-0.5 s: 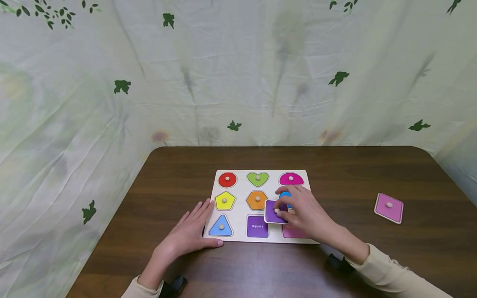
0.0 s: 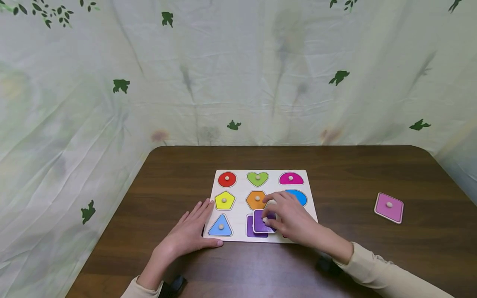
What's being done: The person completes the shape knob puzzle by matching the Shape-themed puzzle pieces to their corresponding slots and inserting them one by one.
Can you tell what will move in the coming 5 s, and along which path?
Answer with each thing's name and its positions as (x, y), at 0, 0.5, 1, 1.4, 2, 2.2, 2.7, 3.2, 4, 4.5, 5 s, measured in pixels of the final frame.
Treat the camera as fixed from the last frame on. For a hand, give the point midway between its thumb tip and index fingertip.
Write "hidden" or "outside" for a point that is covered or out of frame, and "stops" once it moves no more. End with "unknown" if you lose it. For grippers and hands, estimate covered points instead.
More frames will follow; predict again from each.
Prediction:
right hand: (257, 221) (250, 226) (249, 227) (252, 226) (272, 218) (279, 218) (300, 215) (322, 216) (375, 212) (385, 207) (384, 206)

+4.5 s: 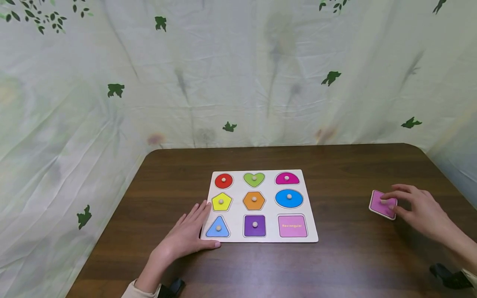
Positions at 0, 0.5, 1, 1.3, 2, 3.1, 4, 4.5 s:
pink rectangle puzzle piece: (383, 204) (384, 205) (383, 206) (379, 204) (364, 200) (331, 211) (310, 220) (300, 224)
right hand: (379, 204) (378, 204) (378, 205) (374, 204) (359, 200) (325, 213) (303, 220) (293, 224)

